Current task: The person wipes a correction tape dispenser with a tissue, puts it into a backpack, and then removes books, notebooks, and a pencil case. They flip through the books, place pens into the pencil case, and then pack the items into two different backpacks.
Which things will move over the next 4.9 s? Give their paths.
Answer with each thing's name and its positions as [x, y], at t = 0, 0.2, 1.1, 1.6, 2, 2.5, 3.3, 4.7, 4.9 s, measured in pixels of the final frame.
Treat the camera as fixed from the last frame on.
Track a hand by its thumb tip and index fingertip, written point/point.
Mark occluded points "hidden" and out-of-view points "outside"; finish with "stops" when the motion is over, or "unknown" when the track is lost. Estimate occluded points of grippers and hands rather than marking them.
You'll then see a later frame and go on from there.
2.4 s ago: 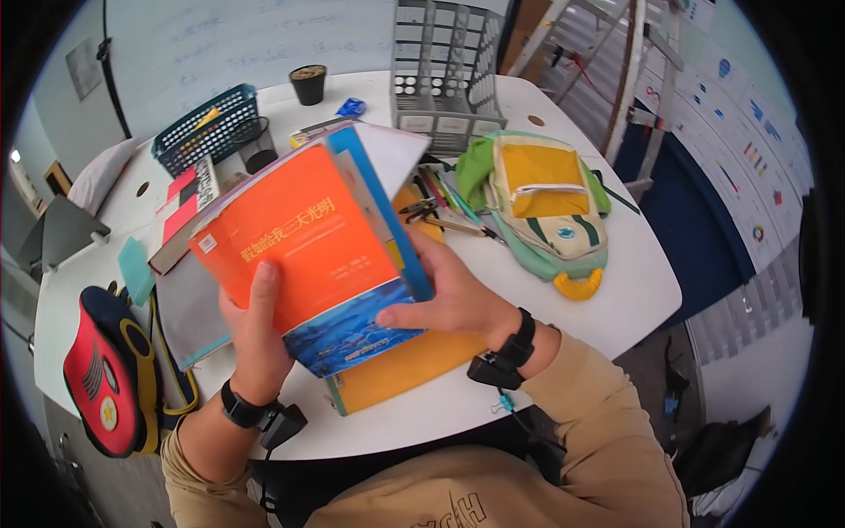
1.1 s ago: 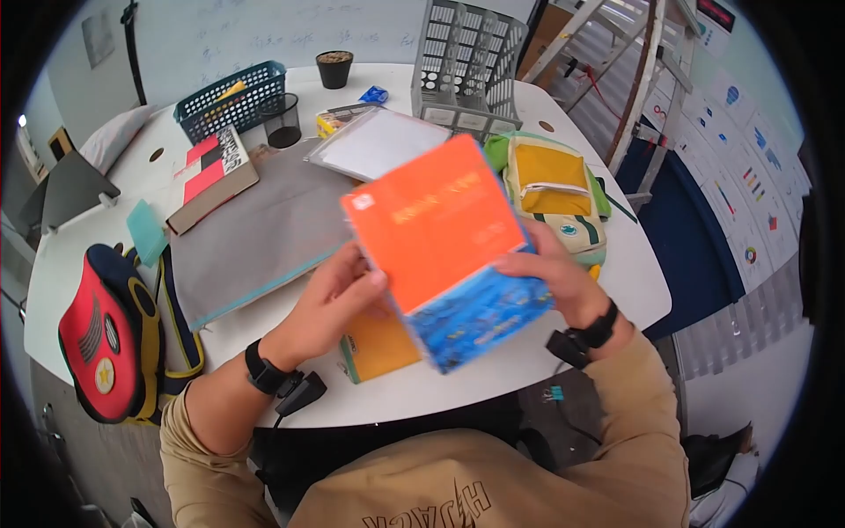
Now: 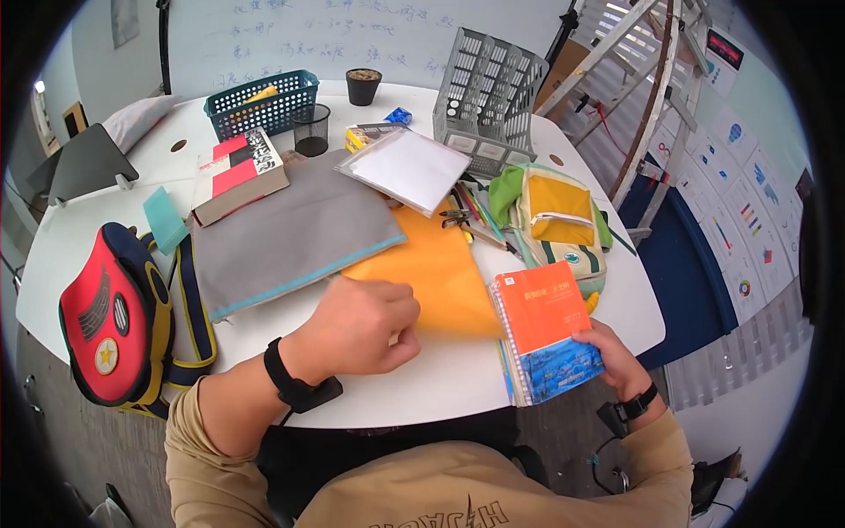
yellow fabric document bag: [429, 275] [419, 218] [529, 332] [515, 202] [461, 237] [447, 217] [587, 77] [537, 82] [539, 94]
left hand: [399, 325]/[395, 328] [355, 260]/[353, 264] [417, 371]/[449, 383] [413, 280]/[398, 226] [373, 254]/[379, 222] [350, 241]/[355, 229] [347, 244]/[326, 202] [354, 241]/[336, 206] [355, 243]/[338, 207]
right hand: [578, 332]/[562, 321] [576, 332]/[562, 320] [590, 272]/[543, 256] [581, 268]/[575, 215] [555, 264]/[535, 245] [559, 252]/[543, 244] [634, 89]/[617, 89] [560, 88]/[551, 99] [553, 111]/[545, 128]

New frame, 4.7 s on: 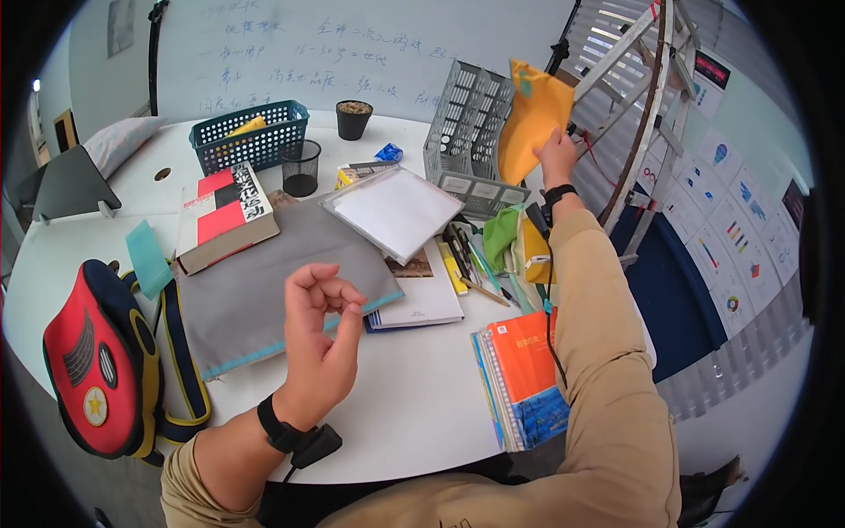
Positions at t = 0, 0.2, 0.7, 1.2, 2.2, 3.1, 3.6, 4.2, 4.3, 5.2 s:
yellow fabric document bag: [535, 121] [536, 133] [536, 132] [573, 141] stops
gray fabric document bag: [271, 284] [271, 284] [271, 284] [273, 294] [311, 125] [438, 221] [379, 183] [478, 210] [495, 264] [419, 227]
left hand: [356, 307]/[337, 269] [358, 308]/[339, 271] [376, 326]/[372, 301] [386, 370]/[369, 374] [367, 308]/[305, 276] [361, 302]/[338, 271] [320, 295]/[299, 271] [331, 288]/[247, 236] [347, 299]/[236, 237] [306, 272]/[307, 262]
right hand: [556, 127]/[547, 137] [548, 149]/[539, 166] [553, 144]/[571, 151] [374, 328]/[349, 301] [478, 196]/[459, 179] [551, 145]/[531, 150] [512, 245]/[489, 213] [635, 140]/[618, 99] [622, 178]/[606, 138] [517, 258]/[511, 261]

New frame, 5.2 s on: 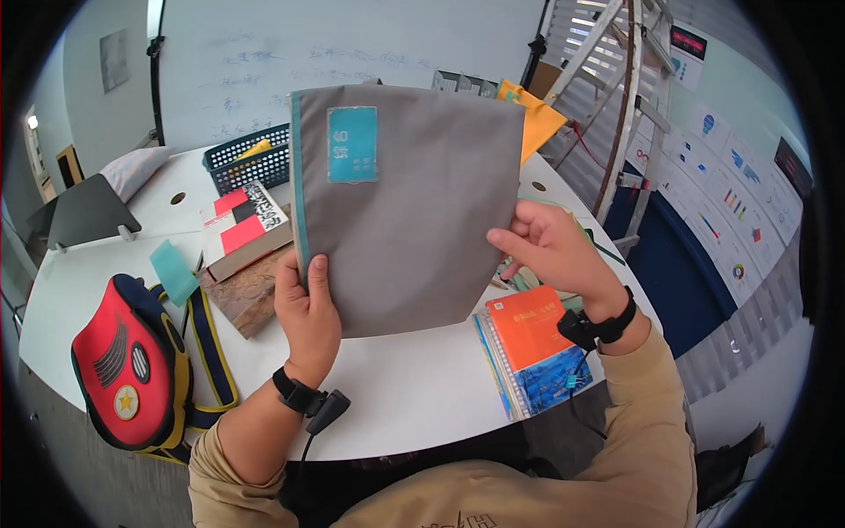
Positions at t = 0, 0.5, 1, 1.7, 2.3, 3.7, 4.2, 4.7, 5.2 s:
stack of books with orange and blue cover: [533, 350] [533, 350] [533, 350] [533, 350] [533, 350] [519, 358] [475, 339] [396, 295] [390, 294]
gray fabric document bag: [403, 207] [500, 98] [547, 80] [516, 112] [508, 126] stops
left hand: [320, 259]/[320, 252] [329, 262]/[326, 249] [330, 264]/[328, 253] [340, 268]/[336, 257] [346, 271]/[341, 259] [449, 380]/[439, 381] [465, 371]/[438, 333] [367, 326]/[341, 268] [364, 333]/[342, 279]
right hand: [490, 229]/[488, 234] [561, 102]/[548, 105] [585, 97]/[574, 107] [535, 120]/[531, 132] [525, 138]/[532, 150] [535, 348]/[533, 345] [500, 346]/[519, 304] [416, 347]/[411, 273] [420, 346]/[408, 279]

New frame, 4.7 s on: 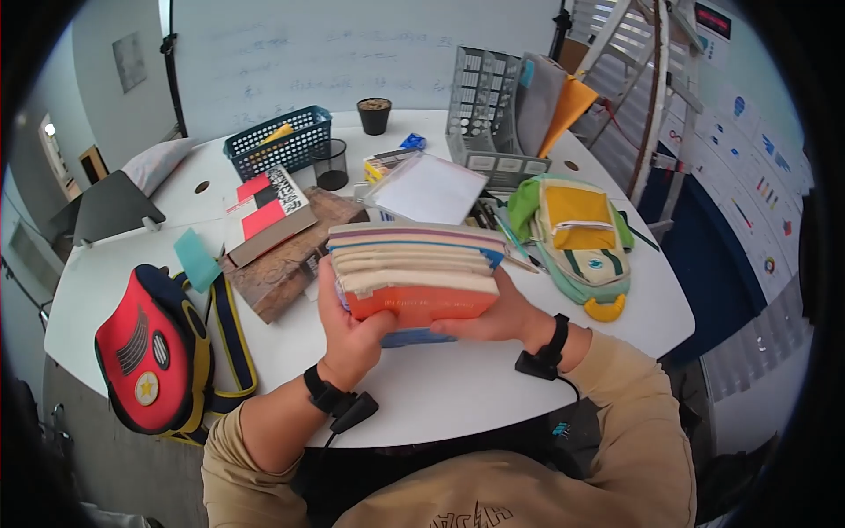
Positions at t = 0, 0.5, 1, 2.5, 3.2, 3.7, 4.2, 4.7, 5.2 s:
stack of books with orange and blue cover: [415, 280] [413, 274] [424, 274] [388, 307] [392, 299] [423, 287] [428, 295] [434, 290] [398, 266]
left hand: [384, 313]/[357, 251] [382, 318]/[361, 262] [394, 293]/[376, 260] [366, 307]/[426, 325] [361, 299]/[419, 315] [395, 279]/[375, 249] [413, 324]/[365, 267] [432, 320]/[377, 260] [338, 252]/[376, 244]
right hand: [435, 334]/[431, 256] [441, 333]/[431, 263] [439, 328]/[439, 256] [495, 289]/[418, 294] [500, 256]/[419, 282] [495, 324]/[447, 253] [449, 351]/[435, 286] [448, 345]/[436, 278] [487, 391]/[466, 288]

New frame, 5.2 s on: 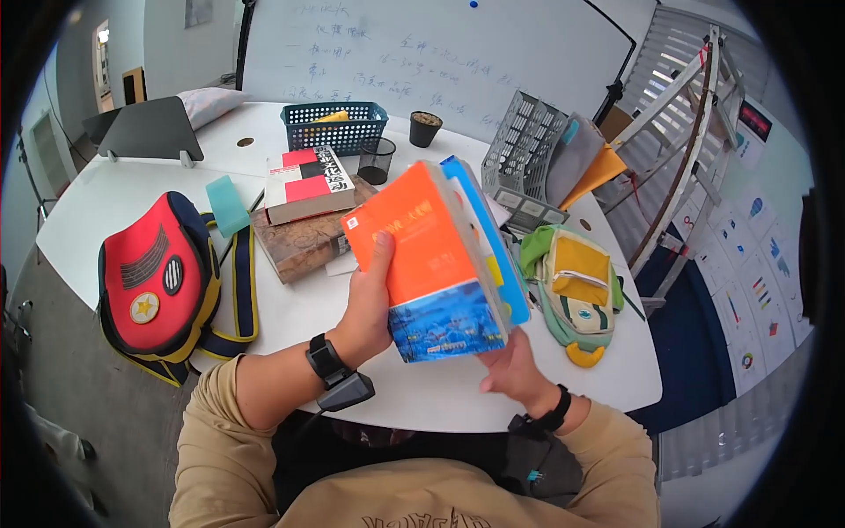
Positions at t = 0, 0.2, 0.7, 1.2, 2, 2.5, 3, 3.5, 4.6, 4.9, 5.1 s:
stack of books with orange and blue cover: [433, 261] [437, 266] [429, 307] [428, 357] [425, 366] [425, 366] [425, 366] [425, 366] [425, 366] [425, 366] [426, 360]
clear plastic case with white paper: [465, 209] [465, 209] [465, 209] [465, 209] [468, 213] [488, 216] [243, 356] [176, 309] [190, 311] stops
red and navy backpack: [161, 282] [161, 282] [161, 282] [161, 282] [160, 272] [166, 287] [172, 287] [191, 297] [185, 304] [180, 297] [175, 291]
left hand: [386, 235]/[413, 240] [385, 246]/[408, 244] [310, 384]/[296, 323] [262, 374]/[256, 357] [179, 355]/[161, 304] [99, 263]/[95, 251] [99, 230]/[98, 220] [109, 242]/[108, 229] [122, 269]/[115, 235] [113, 261]/[110, 235] [150, 270]/[146, 231]
right hand: [479, 383]/[479, 298] [441, 348]/[460, 302] [488, 341]/[469, 311] [472, 366]/[458, 364] [468, 236]/[467, 252] [521, 230]/[508, 211] [311, 286]/[288, 289] [187, 288]/[203, 271] [435, 306]/[444, 274] [493, 353]/[503, 324] [491, 357]/[499, 333]

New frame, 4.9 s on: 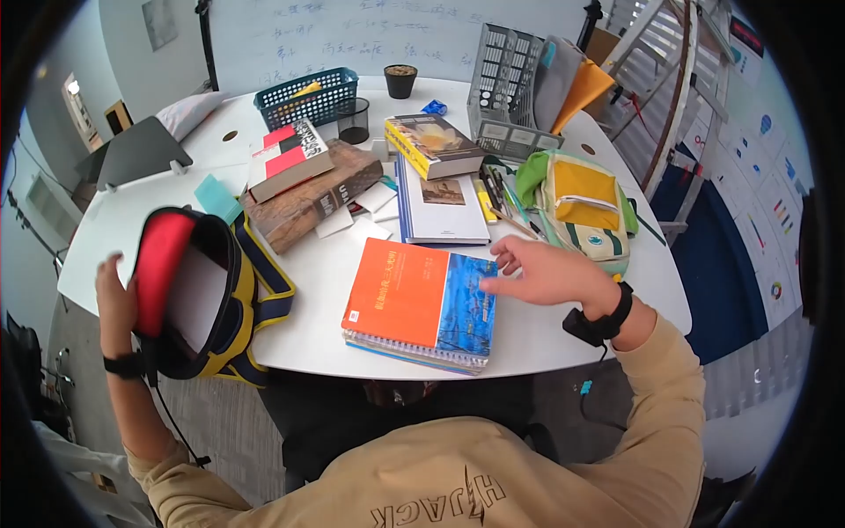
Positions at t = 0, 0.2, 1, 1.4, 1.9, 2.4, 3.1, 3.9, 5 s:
stack of books with orange and blue cover: [421, 305] [421, 305] [412, 317] [397, 340] [393, 281] [389, 267] [385, 241] [355, 220] [228, 297]
left hand: [123, 275]/[116, 253] [143, 267]/[133, 235] [396, 388]/[408, 387] [396, 377]/[404, 370] [395, 360]/[366, 287] [374, 328]/[366, 273] [388, 279]/[347, 228] [351, 244]/[321, 226] [113, 247]/[112, 238]
right hand: [486, 288]/[498, 258] [485, 293]/[497, 268] [457, 331]/[480, 308] [443, 339]/[478, 329] [445, 292]/[455, 224] [422, 305]/[417, 231] [410, 300]/[402, 230] [405, 250]/[398, 217] [236, 265]/[229, 263]

